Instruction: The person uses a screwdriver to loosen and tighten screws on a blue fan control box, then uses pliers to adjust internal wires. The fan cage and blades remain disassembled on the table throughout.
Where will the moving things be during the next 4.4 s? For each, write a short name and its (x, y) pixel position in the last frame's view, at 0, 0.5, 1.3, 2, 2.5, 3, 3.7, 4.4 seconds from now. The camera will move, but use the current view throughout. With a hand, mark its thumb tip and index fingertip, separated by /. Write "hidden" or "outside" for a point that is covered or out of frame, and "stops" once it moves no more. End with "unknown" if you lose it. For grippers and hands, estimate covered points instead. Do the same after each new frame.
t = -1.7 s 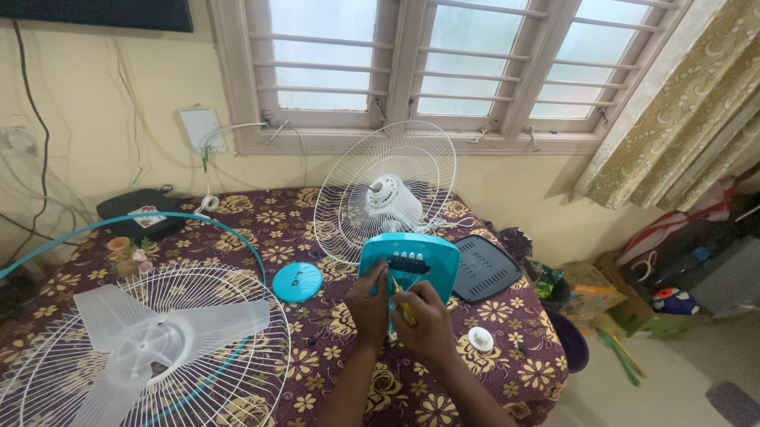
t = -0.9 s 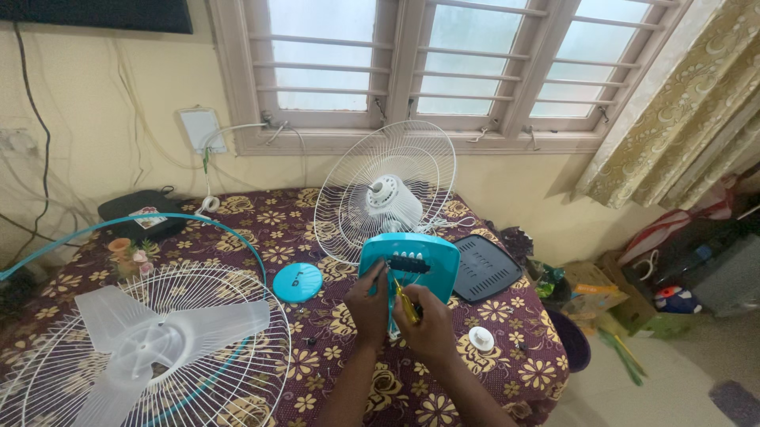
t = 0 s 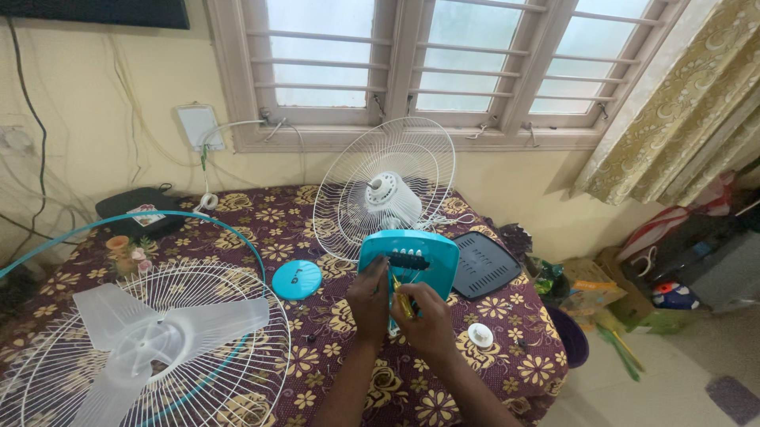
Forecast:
yellow-handled screwdriver: (403, 298) (403, 298) (403, 299) (405, 299) (411, 297) (411, 295) (421, 284) (413, 281)
right hand: (394, 300)/(399, 291) (396, 302)/(399, 292) (398, 307)/(396, 294) (401, 303)/(401, 290) (404, 297)/(404, 286) (404, 297)/(405, 285) (409, 276)/(423, 285) (407, 273)/(416, 279)

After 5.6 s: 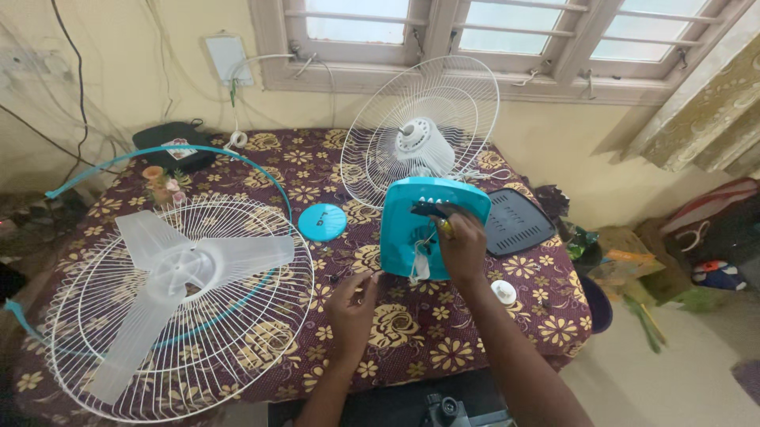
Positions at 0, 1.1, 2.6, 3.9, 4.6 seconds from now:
left hand: (374, 279)/(370, 273) (364, 273)/(364, 263) (365, 285)/(365, 278) (407, 236)/(397, 225) (421, 235)/(409, 211)

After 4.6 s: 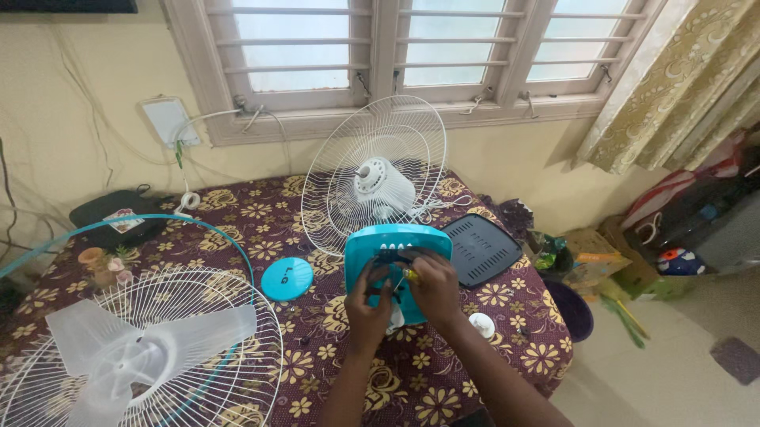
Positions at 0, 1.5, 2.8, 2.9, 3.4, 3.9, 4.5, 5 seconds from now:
yellow-handled screwdriver: (411, 274) (486, 298) (478, 308) stops
left hand: (389, 283)/(374, 258) (384, 268)/(376, 260) (381, 266)/(377, 259) stops
right hand: (400, 265)/(415, 276) (496, 299)/(497, 295) (427, 270)/(428, 260) (423, 267)/(421, 258) stops

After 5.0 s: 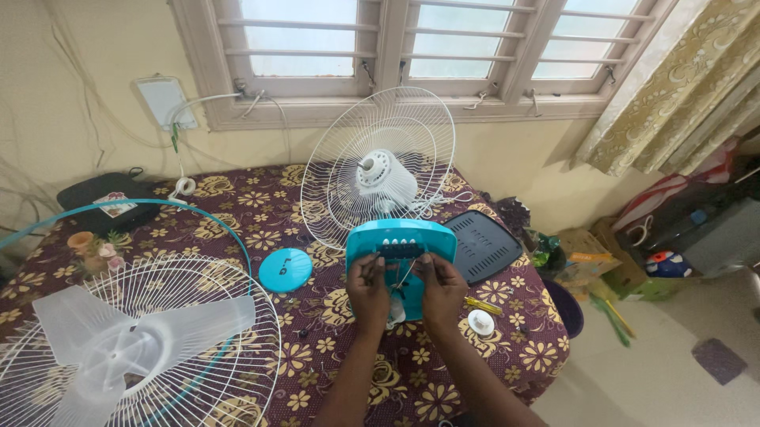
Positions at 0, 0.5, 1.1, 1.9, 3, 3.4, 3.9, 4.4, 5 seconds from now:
black switch block with white buttons: (401, 250) (400, 251) (402, 251) (406, 251) (407, 260) (407, 270) (411, 273) (425, 272) (438, 285)
left hand: (381, 261)/(378, 257) (381, 262)/(378, 259) (381, 262)/(379, 258) (386, 263)/(383, 260) (387, 270)/(385, 266) (388, 283)/(380, 275) (410, 315)/(382, 283) (408, 321)/(397, 305) (409, 322)/(400, 308)
right hand: (427, 259)/(421, 255) (426, 260)/(423, 256) (427, 261)/(423, 255) (431, 261)/(425, 255) (435, 270)/(428, 266) (435, 280)/(428, 276) (438, 287)/(432, 281) (454, 289)/(446, 285) (468, 297)/(462, 297)

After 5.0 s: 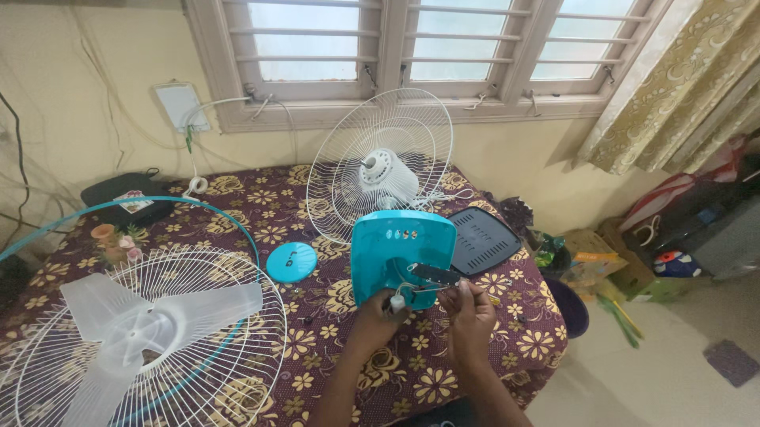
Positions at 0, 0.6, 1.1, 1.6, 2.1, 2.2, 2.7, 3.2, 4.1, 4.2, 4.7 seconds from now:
black switch block with white buttons: (436, 274) (431, 285) (437, 317) (441, 329) (444, 328) (442, 326) (449, 326) (446, 323) (444, 326) (442, 325) (448, 321)
left hand: (409, 310)/(400, 298) (400, 305)/(401, 301) (406, 322)/(400, 307) (405, 326)/(396, 301) (414, 340)/(395, 302) (416, 343)/(397, 303) (422, 347)/(392, 300) (423, 349)/(390, 300) (427, 341)/(394, 295) (426, 340)/(393, 295) (397, 323)/(377, 291)
right hand: (465, 285)/(459, 286) (464, 293)/(459, 296) (464, 335)/(461, 342) (460, 353)/(458, 352) (464, 349)/(459, 351) (462, 349)/(457, 351) (461, 347)/(457, 355) (458, 346)/(454, 356) (425, 345)/(455, 310) (426, 341)/(456, 307) (448, 331)/(455, 307)

